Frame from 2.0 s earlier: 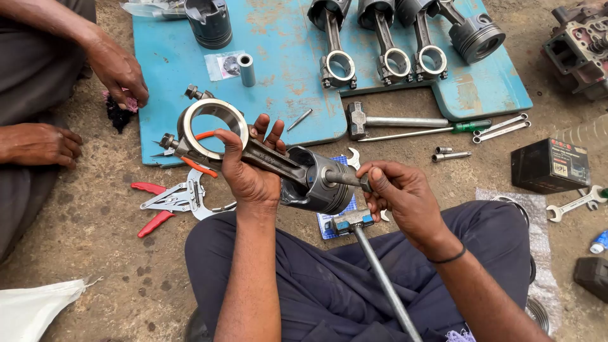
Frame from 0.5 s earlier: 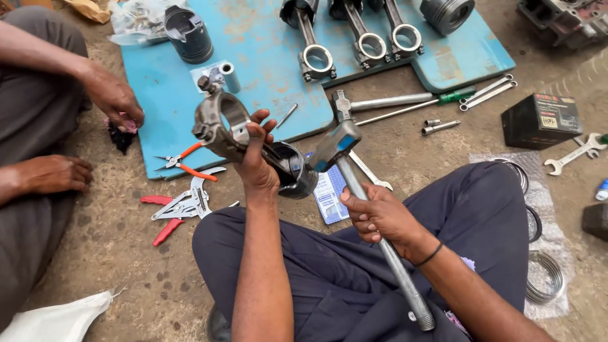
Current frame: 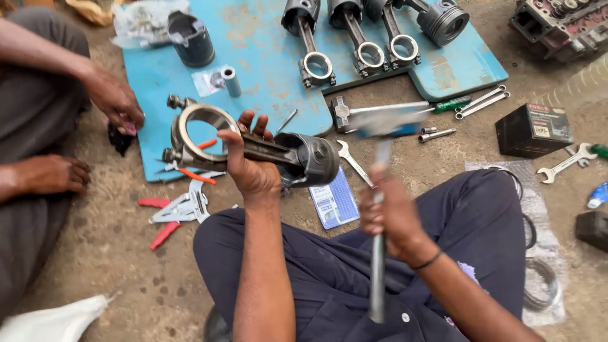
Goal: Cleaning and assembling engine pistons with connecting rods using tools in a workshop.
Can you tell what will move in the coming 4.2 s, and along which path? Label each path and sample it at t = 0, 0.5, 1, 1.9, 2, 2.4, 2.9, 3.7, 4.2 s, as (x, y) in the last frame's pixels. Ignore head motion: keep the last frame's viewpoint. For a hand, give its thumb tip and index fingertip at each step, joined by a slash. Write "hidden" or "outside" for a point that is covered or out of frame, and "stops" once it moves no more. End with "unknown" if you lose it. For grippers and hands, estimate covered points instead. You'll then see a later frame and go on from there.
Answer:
piston with connecting rod: (258, 150) (252, 156) (250, 155) (258, 155) (259, 156) (259, 155) (253, 155) (263, 160) (269, 163)
hammer with blue-painted head: (380, 195) (465, 155) (435, 168) (363, 213) (366, 216) (367, 213) (371, 240) (367, 259) (367, 259)
steel bolt: (319, 152) (307, 159) (308, 150) (313, 160) (312, 163) (318, 157) (308, 160) (321, 175) (326, 188)
left hand: (220, 133)/(239, 118) (232, 135)/(238, 128) (225, 133)/(232, 124) (241, 132)/(241, 128) (248, 132)/(244, 125) (250, 134)/(247, 129) (249, 135)/(245, 133) (254, 138)/(252, 132) (265, 144)/(261, 128)
right hand: (378, 166)/(376, 185) (494, 125)/(459, 144) (444, 132)/(419, 158) (348, 182)/(350, 199) (350, 182)/(350, 203) (358, 180)/(353, 202) (349, 212)/(360, 228) (318, 190)/(318, 167) (334, 199)/(332, 179)

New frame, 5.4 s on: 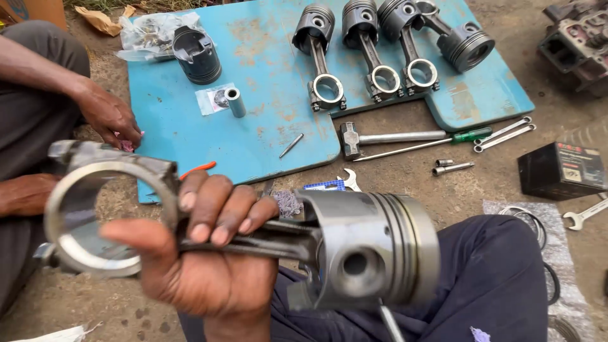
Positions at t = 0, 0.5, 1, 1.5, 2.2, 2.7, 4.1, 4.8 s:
piston with connecting rod: (261, 237) (274, 209) (282, 200) (282, 205) (248, 217) (256, 199) (257, 229) (261, 226)
purple and pink cotton rag: (480, 335) (330, 254) (323, 261) (335, 222) outside (388, 276) outside outside
left hand: (107, 232)/(188, 218) (276, 187)/(281, 194) (310, 202)/(302, 194) (308, 197)/(300, 191) (211, 174)/(218, 188) (176, 217)/(215, 180) (164, 239)/(242, 227) (169, 221)/(218, 218)

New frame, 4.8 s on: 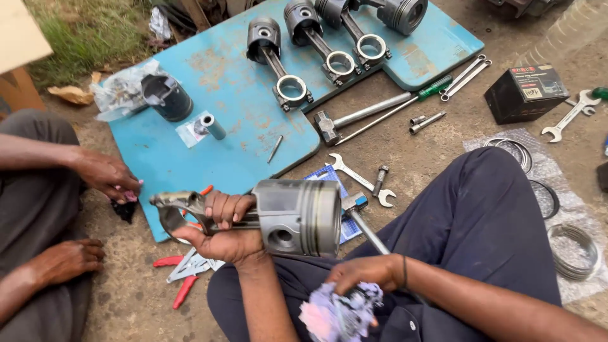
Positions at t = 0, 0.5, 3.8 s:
piston with connecting rod: (249, 219) (245, 209) (203, 101)
purple and pink cotton rag: (340, 312) (364, 204) hidden
left hand: (168, 236)/(209, 222) (169, 233)/(204, 213) (213, 121)/(255, 106)
right hand: (330, 273)/(319, 287) (366, 202)/(354, 190) (408, 156)/(407, 149)

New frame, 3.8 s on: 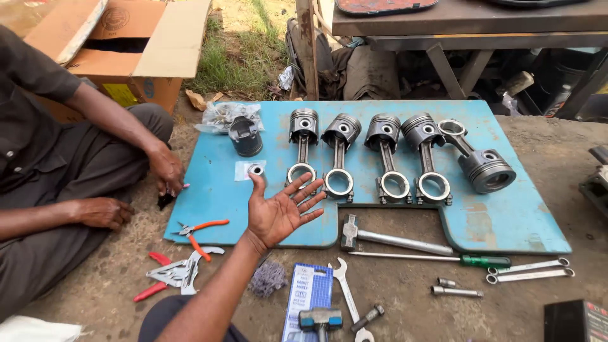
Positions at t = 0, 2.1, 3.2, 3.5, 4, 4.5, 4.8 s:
hammer with blue-painted head: (321, 328) (321, 328) outside outside outside outside outside
left hand: (268, 176)/(316, 178) outside outside outside (416, 337)/outside (293, 271)/(296, 258) (288, 264)/(289, 257)
right hand: (465, 319)/(468, 310) (392, 273)/(369, 283) outside outside outside outside outside

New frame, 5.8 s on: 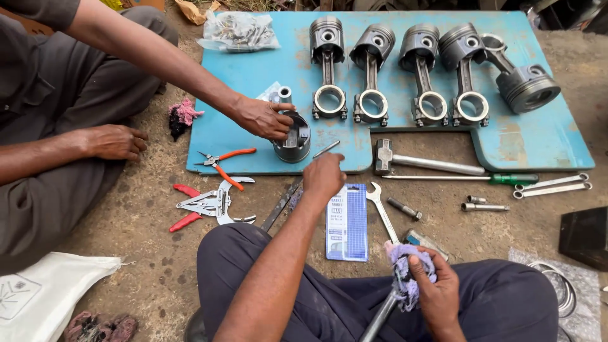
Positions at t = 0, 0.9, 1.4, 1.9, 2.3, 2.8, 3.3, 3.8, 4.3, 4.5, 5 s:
hammer with blue-painted head: (388, 302) (388, 302) (388, 302) (388, 302) (388, 302) (388, 302) (388, 302) (386, 288) (385, 276) (414, 270) (437, 242)
purple and pink cotton rag: (410, 274) (433, 259) (433, 260) (430, 256) (433, 260) (429, 235) (321, 131) stops
dark piston without rod: (291, 136) (331, 164) (342, 206) (348, 208) stops
thin steel punch: (326, 149) (326, 149) (326, 149) (326, 149) (326, 149) (326, 134) (345, 162) (359, 190) (357, 192) stops
left hand: (337, 173)/(338, 162) (329, 188)/(325, 186) (340, 233)/(339, 228) (339, 233)/(342, 230) (361, 232)/(349, 223) (324, 140)/(318, 141) (341, 177)/(341, 166) (362, 198)/(358, 189) (359, 200)/(357, 193) (359, 203)/(356, 195) (356, 204)/(352, 198)
right hand: (413, 259)/(411, 251) (447, 248)/(444, 243) (452, 249)/(446, 242) (450, 238)/(443, 231) (459, 241)/(449, 233) (447, 212)/(433, 208) (378, 182)/(382, 175) (355, 302)/(389, 279) (369, 295)/(371, 295) (417, 255)/(398, 258) (412, 239)/(407, 232)

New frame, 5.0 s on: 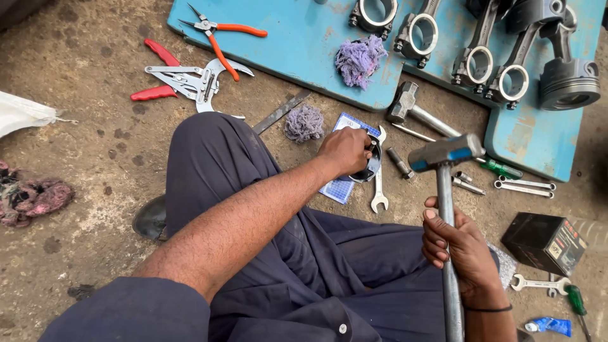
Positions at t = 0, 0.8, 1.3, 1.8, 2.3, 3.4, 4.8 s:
hammer with blue-painted head: (447, 223) (430, 199) (428, 205) (428, 207) (435, 207) (425, 215) (413, 247)
thin steel punch: (371, 145) (377, 147) (376, 153) (378, 154) (380, 155) hidden (375, 151)
left hand: (371, 157)/(367, 149) (375, 156)/(371, 150) (375, 158)/(376, 152) (375, 158)/(370, 165) (374, 161)/(377, 159) (368, 158)/(374, 166) (374, 154)/(370, 154)
right hand: (432, 214)/(425, 205) (403, 189)/(403, 187) (424, 173)/(409, 188) (407, 172)/(408, 191) (426, 172)/(416, 191) (405, 189)/(410, 204) (426, 214)/(409, 228)

